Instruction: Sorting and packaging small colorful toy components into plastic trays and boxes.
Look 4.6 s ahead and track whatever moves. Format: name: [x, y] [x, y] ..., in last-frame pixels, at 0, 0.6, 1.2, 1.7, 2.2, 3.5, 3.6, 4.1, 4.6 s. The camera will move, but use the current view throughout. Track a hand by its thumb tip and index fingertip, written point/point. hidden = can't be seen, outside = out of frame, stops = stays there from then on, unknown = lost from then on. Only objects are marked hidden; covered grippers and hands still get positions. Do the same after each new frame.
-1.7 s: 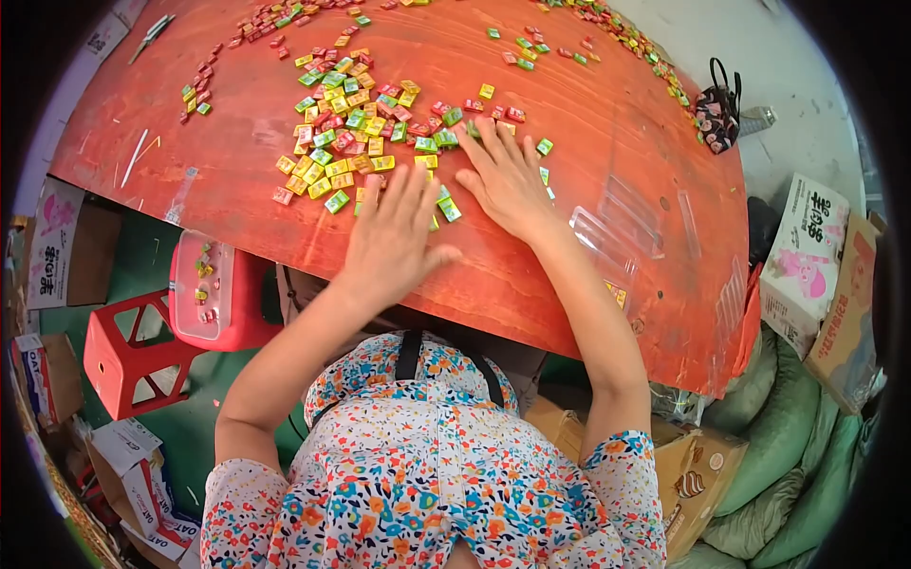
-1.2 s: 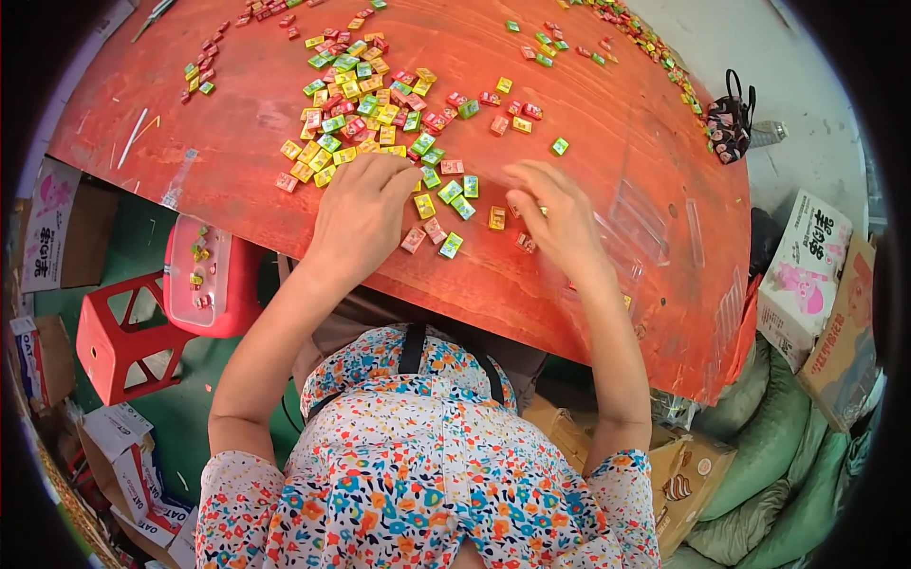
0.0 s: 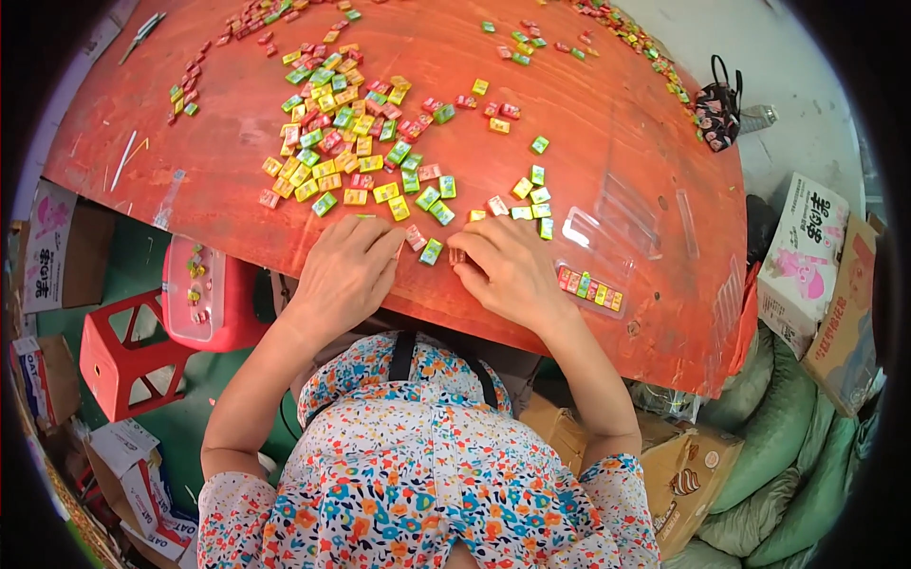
row of small colorful toy cartons: hidden hidden hidden [409, 272] [429, 267] [429, 267] [429, 267] [421, 268] [431, 264]
left hand: [388, 257]/[399, 232] [423, 242]/[410, 237] [367, 260]/[361, 245] [397, 288]/[396, 261] [416, 246]/[404, 224] [409, 219]/[404, 202] [386, 255]/[379, 234] [385, 288]/[381, 255] [390, 287]/[386, 250]
right hand: [464, 255]/[462, 241] [508, 110]/[514, 99] [399, 303]/[386, 270] [442, 268]/[442, 236] [449, 231]/[449, 204] [488, 255]/[487, 223] [477, 272]/[478, 239] [493, 241]/[500, 218] [480, 255]/[483, 228]

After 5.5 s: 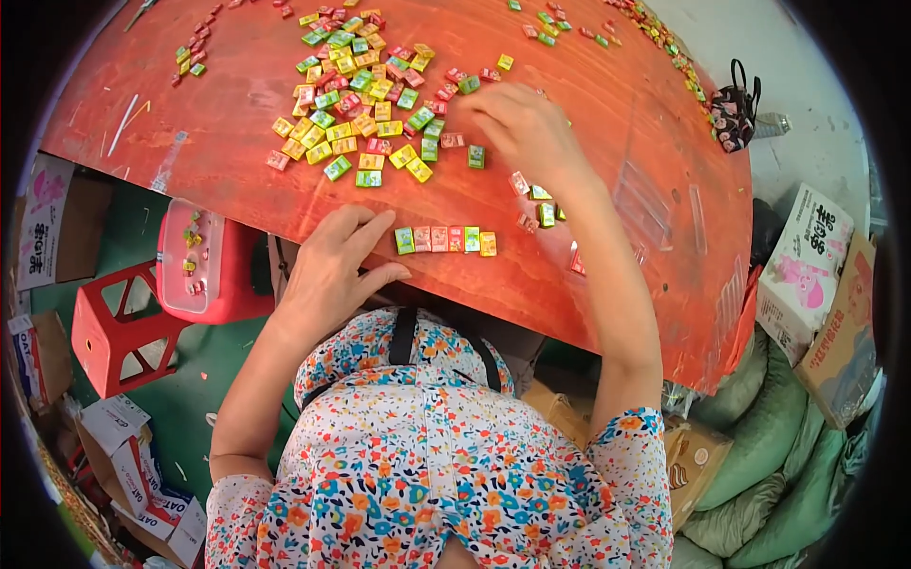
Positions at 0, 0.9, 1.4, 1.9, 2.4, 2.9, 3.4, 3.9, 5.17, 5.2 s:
row of small colorful toy cartons: [446, 240] [467, 240] [476, 245] [616, 233] [617, 223] [618, 234] [613, 233] [655, 261] stops
clear plastic tray: [626, 235] [626, 235] [626, 235] [626, 235] [619, 227] [618, 235] [613, 235] [655, 263] stops
left hand: [400, 271]/[389, 213] [450, 266]/[451, 208] [443, 254]/[447, 222] [592, 231]/[598, 210] [569, 262]/[598, 205] [584, 287]/[602, 216] [583, 285]/[598, 210] [556, 264]/[570, 186] [435, 199]/[420, 174] [433, 194]/[420, 172]
right hand: [481, 123]/[473, 112] [504, 259]/[509, 230] [486, 260]/[494, 234] [614, 250]/[621, 232] [601, 258]/[619, 224] [603, 278]/[620, 234] [600, 278]/[622, 234] [632, 275]/[651, 238] [477, 175]/[474, 143] [478, 178]/[473, 147]

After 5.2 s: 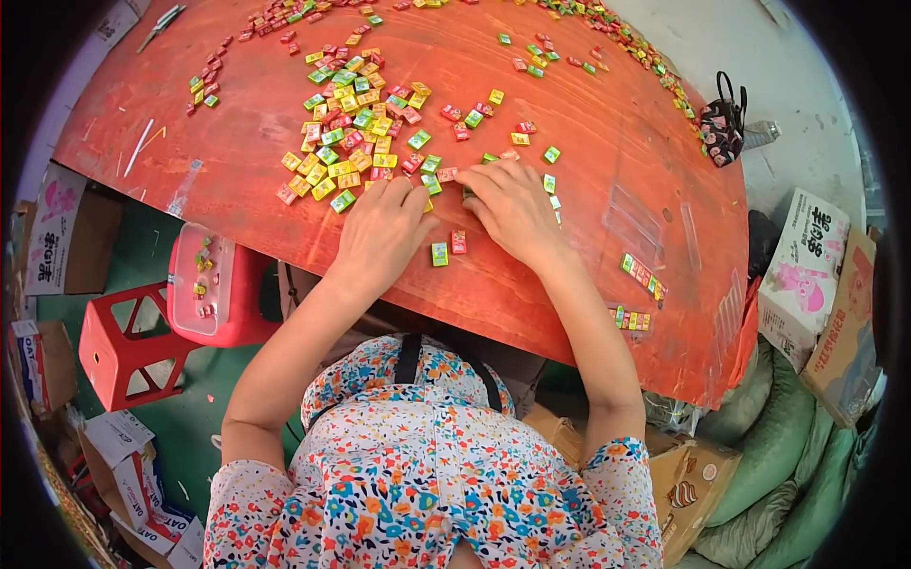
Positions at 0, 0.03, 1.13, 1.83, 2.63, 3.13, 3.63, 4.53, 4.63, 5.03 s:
left hand: [432, 228]/[417, 205] [430, 224]/[417, 203] [498, 216]/[501, 197] [409, 272]/[420, 240] [439, 274]/[438, 241] [469, 148]/[459, 129] [438, 157]/[437, 149] [429, 278]/[421, 237] [431, 277]/[424, 237] [438, 278]/[433, 225]
right hand: [470, 204]/[466, 174] [471, 207]/[466, 177] [536, 211]/[537, 196] [483, 262]/[473, 228] [475, 266]/[473, 225] [523, 242]/[526, 220] [508, 261]/[505, 228] [478, 268]/[471, 221] [477, 269]/[471, 221] [495, 266]/[492, 225]

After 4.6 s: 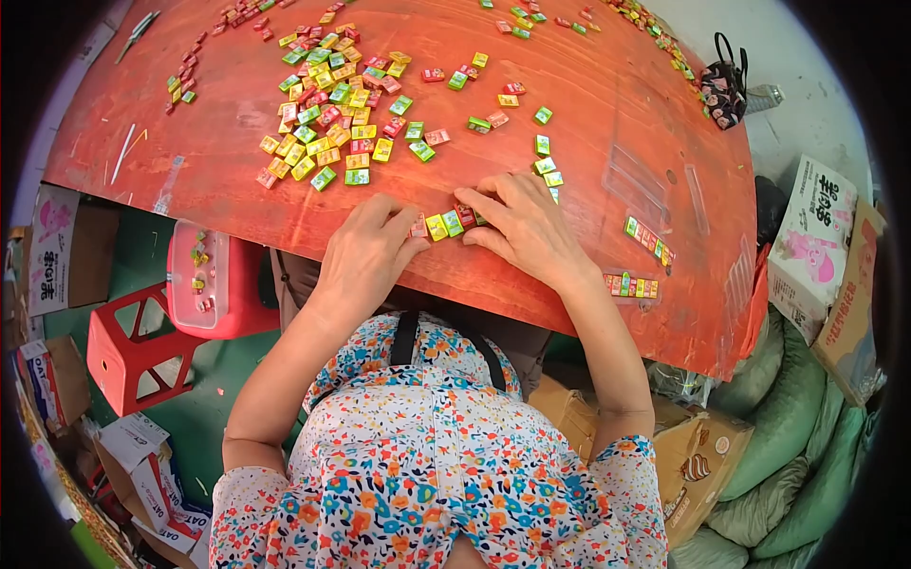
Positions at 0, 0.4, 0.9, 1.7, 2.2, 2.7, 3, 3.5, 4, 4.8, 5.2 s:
row of small colorful toy cartons: [446, 223] [450, 220] [448, 220] [628, 192] [627, 195] [625, 195] [628, 198] [627, 199] [629, 202] [625, 189] [625, 189]
left hand: [422, 251]/[412, 210] [430, 251]/[420, 196] [426, 243]/[420, 209] [616, 194]/[615, 176] [604, 225]/[624, 176] [597, 235]/[618, 177] [608, 241]/[630, 187] [609, 242]/[627, 187] [610, 245]/[625, 187] [441, 169]/[420, 102] [439, 228]/[431, 155]
right hand: [471, 240]/[461, 189] [490, 236]/[484, 193] [465, 233]/[457, 194] [628, 208]/[634, 189] [623, 215]/[630, 191] [638, 210]/[644, 196] [650, 208]/[657, 195] [632, 211]/[638, 204] [628, 224]/[637, 191] [467, 132]/[473, 93] [532, 197]/[522, 156]

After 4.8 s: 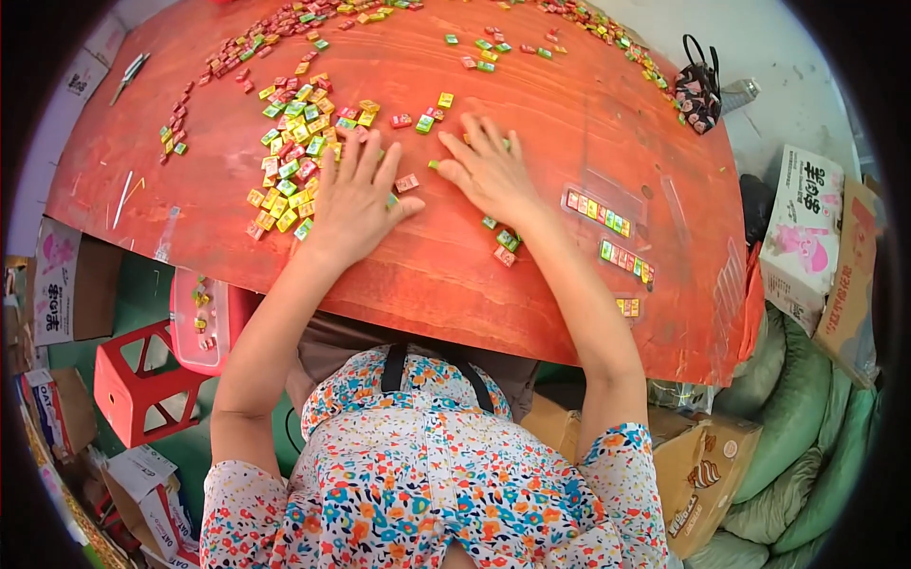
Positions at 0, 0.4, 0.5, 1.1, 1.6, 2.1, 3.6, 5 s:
row of small colorful toy cartons: hidden hidden hidden hidden [448, 289] hidden hidden [429, 257]
left hand: [418, 209]/[394, 146] [417, 268]/[404, 200] [400, 267]/[389, 219] [431, 289]/[436, 257] [433, 301]/[433, 277] [390, 258]/[389, 234] [470, 220]/[468, 211] [384, 261]/[388, 251]
right hand: [440, 172]/[444, 132] [501, 232]/[490, 192] [524, 257]/[520, 230] [473, 303]/[483, 287] [466, 299]/[464, 278] [460, 244]/[460, 222] [489, 262]/[491, 245] [439, 210]/[451, 183]

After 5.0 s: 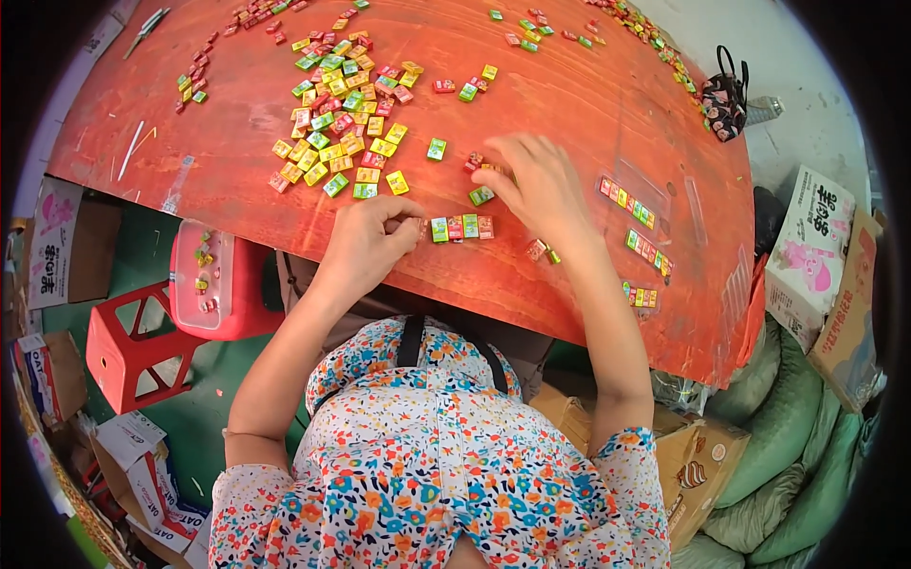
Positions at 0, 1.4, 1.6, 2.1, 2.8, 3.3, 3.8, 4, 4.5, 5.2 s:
row of small colorful toy cartons: [461, 228] [451, 227] [450, 224] [525, 220] [630, 188] [628, 182] stops
left hand: [415, 227]/[418, 218] [407, 242]/[411, 217] [421, 246]/[420, 212] [508, 227]/[512, 206] [621, 176]/[620, 172] [611, 212]/[622, 165] [611, 209]/[618, 158] [614, 218]/[628, 174] [614, 219]/[620, 171] [611, 214]/[619, 167]
right hand: [476, 181]/[490, 155] [487, 246]/[485, 206] [479, 245]/[478, 204] [540, 233]/[544, 207] [641, 198]/[644, 183] [641, 199]/[647, 183] [622, 184]/[629, 170] [643, 183]/[650, 171] [630, 182]/[633, 177] [649, 194]/[649, 176]

